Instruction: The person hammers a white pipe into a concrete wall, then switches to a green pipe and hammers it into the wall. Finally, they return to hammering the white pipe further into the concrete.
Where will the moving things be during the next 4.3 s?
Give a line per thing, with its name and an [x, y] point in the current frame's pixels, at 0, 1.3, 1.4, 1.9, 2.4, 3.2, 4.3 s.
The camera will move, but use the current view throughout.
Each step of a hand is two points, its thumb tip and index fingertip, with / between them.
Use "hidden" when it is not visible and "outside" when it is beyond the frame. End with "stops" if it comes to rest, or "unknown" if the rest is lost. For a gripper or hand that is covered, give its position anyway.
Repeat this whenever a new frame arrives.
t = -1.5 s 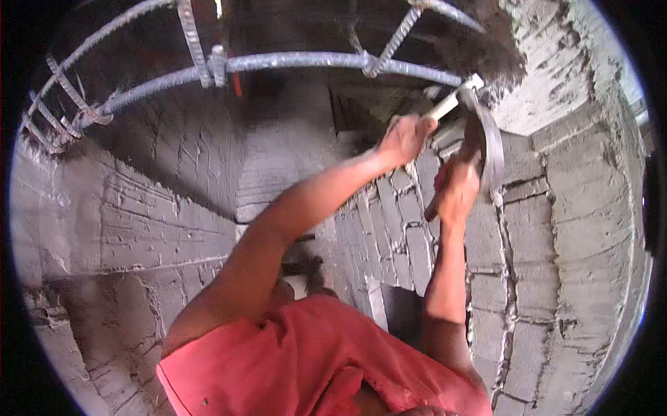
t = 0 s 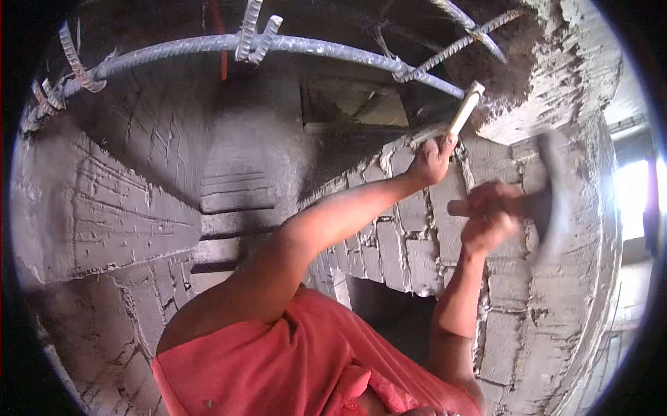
claw hammer with wooden handle: [523, 206] [535, 207] [554, 281] [543, 247] [506, 169] [496, 157] [548, 289]
short white pipe with nail: [461, 118] [459, 118] [456, 117] [458, 115] [457, 113] [460, 118] [528, 108]
left hand: [453, 135]/[448, 151] [457, 133]/[441, 155] [450, 131]/[433, 148] [455, 134]/[435, 150] [451, 124]/[425, 142] [458, 133]/[429, 147] [524, 120]/[491, 138]
right hand: [503, 211]/[486, 196] [514, 205]/[496, 197] [547, 289]/[534, 239] [538, 256]/[515, 224] [493, 171]/[480, 175] [494, 161]/[482, 175] [542, 289]/[541, 251]

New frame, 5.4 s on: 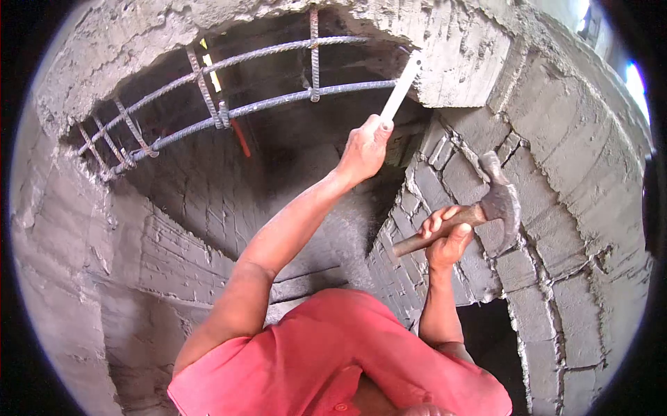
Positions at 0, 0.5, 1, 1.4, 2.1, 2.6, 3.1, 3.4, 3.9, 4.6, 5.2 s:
claw hammer with wooden handle: [469, 216] [470, 201] [459, 172] [479, 194] [512, 167] [497, 226] [498, 224] [453, 128] [491, 131] [494, 182] [467, 122]
left hand: [389, 120]/[382, 132] [378, 112]/[374, 125] [381, 111]/[374, 124] [384, 110]/[377, 122] [388, 112]/[378, 129] [378, 109]/[372, 123] [383, 109]/[377, 125] [380, 98]/[376, 113] [382, 114]/[379, 126] [388, 108]/[385, 128] [389, 107]/[384, 125]
right hand: [469, 227]/[446, 212] [456, 204]/[441, 169] [441, 159]/[422, 161] [453, 190]/[444, 168] [513, 194]/[479, 151] [473, 196]/[455, 178] [475, 194]/[447, 170] [447, 125]/[431, 137] [472, 138]/[455, 124] [497, 215]/[463, 154] [478, 130]/[454, 128]

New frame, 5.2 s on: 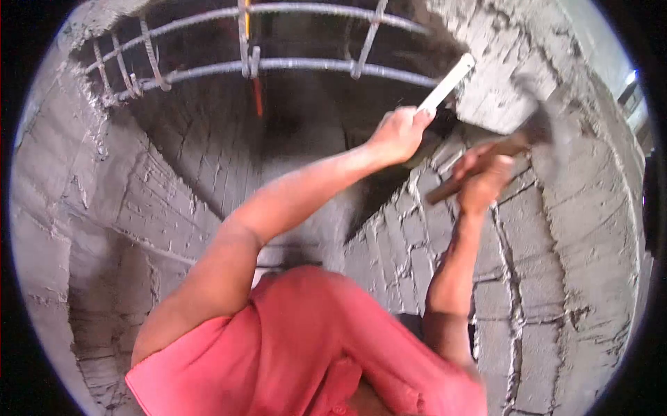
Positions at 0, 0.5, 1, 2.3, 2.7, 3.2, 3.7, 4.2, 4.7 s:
claw hammer with wooden handle: [505, 149] [541, 179] [569, 219] [478, 143] [494, 159] [547, 298] [443, 292] [427, 270] [479, 235]
short white pipe with nail: [442, 89] [439, 91] [441, 89] [438, 88] [439, 88] [422, 89] [442, 99] [424, 121] [425, 101]
left hand: [432, 107]/[417, 122] [430, 106]/[414, 122] [432, 105]/[415, 123] [429, 104]/[413, 120] [432, 103]/[415, 123] [410, 103]/[399, 106] [437, 119]/[427, 130] [410, 136]/[400, 136] [413, 113]/[404, 123]
right hand: [514, 160]/[490, 150] [534, 195]/[506, 162] [566, 246]/[546, 191] [463, 135]/[453, 145] [493, 143]/[482, 146] [522, 371]/[553, 314] [423, 300]/[420, 305] [423, 277]/[410, 274] [470, 249]/[457, 221]

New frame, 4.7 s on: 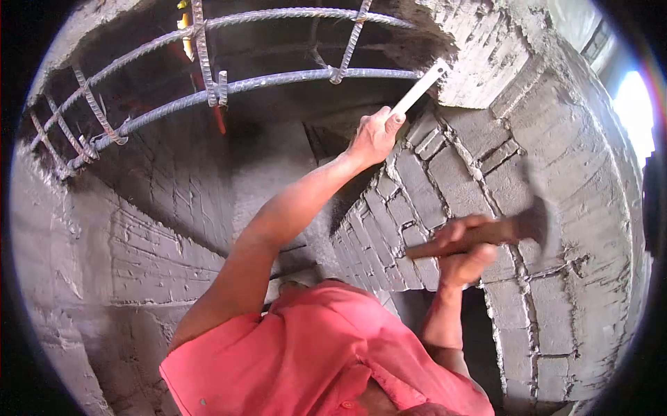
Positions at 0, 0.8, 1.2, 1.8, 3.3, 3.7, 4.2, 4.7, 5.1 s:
claw hammer with wooden handle: [495, 232] [539, 260] [511, 239] [466, 198] [454, 143] [440, 122] [469, 153] [508, 190] [547, 209]
short white pipe with nail: [411, 97] [410, 132] [403, 100] [398, 94] [398, 85] [399, 85] [399, 86] [403, 87] [406, 86]
left hand: [402, 113]/[390, 122] [395, 143]/[384, 147] [394, 114]/[379, 120] [390, 111]/[375, 115] [390, 93]/[373, 100] [390, 100]/[372, 106] [393, 100]/[379, 111] [397, 101]/[385, 114] [402, 101]/[390, 116]
right hand: [491, 249]/[469, 220] [538, 292]/[534, 229] [506, 255]/[491, 213] [453, 205]/[437, 185] [451, 139]/[429, 150] [438, 127]/[422, 140] [462, 160]/[435, 154] [503, 182]/[468, 174] [548, 244]/[522, 174]

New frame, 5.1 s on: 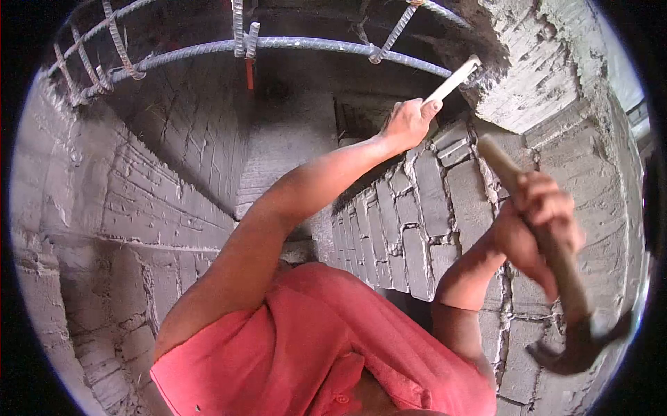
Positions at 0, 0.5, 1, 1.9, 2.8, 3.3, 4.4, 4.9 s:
claw hammer with wooden handle: [559, 260] [557, 243] [553, 264] [554, 211] [499, 157] [440, 240] [421, 308] [391, 373]
short white pipe with nail: [447, 86] [447, 88] [446, 87] [449, 85] [444, 84] [382, 111] [419, 290] [392, 348]
left hand: [439, 100]/[423, 113] [440, 102]/[425, 112] [443, 101]/[426, 117] [441, 102]/[426, 122] [435, 108]/[418, 120] [368, 119]/[358, 123] [407, 303]/[404, 299] [427, 272]/[429, 264]
right hand: [547, 296]/[545, 215] [540, 252]/[523, 191] [553, 259]/[532, 198] [548, 238]/[528, 180] [494, 157]/[470, 167] [425, 246]/[417, 245] [411, 294]/[415, 301] [381, 361]/[384, 366]

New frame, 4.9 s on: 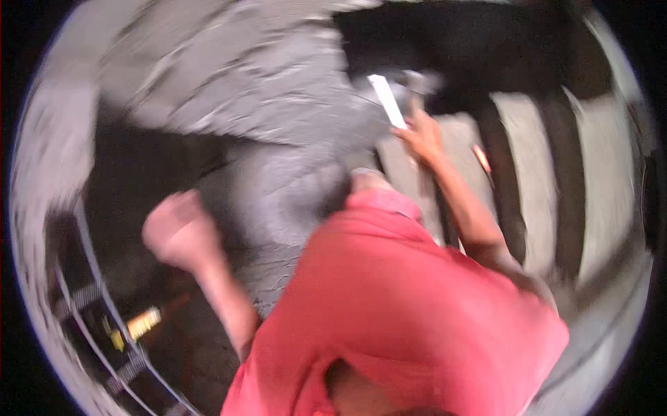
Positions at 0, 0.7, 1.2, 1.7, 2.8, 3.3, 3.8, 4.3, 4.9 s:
claw hammer with wooden handle: [419, 109] [489, 194] [481, 210] [467, 218] [499, 231] [329, 168] [196, 187] [221, 167] [178, 204]
short white pipe with nail: [390, 104] [483, 188] [479, 198] [479, 198] [479, 198] hidden hidden hidden hidden
short green pipe with nail: hidden [478, 214] [478, 214] [478, 214] [485, 239] [285, 198] [166, 228] [125, 233] [101, 213]
left hand: [190, 195]/[182, 196] [110, 231]/[103, 263] [103, 237]/[86, 257] [103, 239]/[90, 268] [108, 234]/[88, 254] [121, 251]/[109, 263] [185, 221]/[185, 207] [135, 239]/[137, 230] [110, 231]/[115, 218]
right hand: [397, 128]/[409, 118] [484, 199]/[492, 198] [474, 204]/[480, 209] [458, 211]/[467, 210] [486, 231]/[489, 234] [317, 178]/[321, 166] [195, 214]/[197, 200] [223, 182]/[223, 177] [181, 219]/[178, 206]

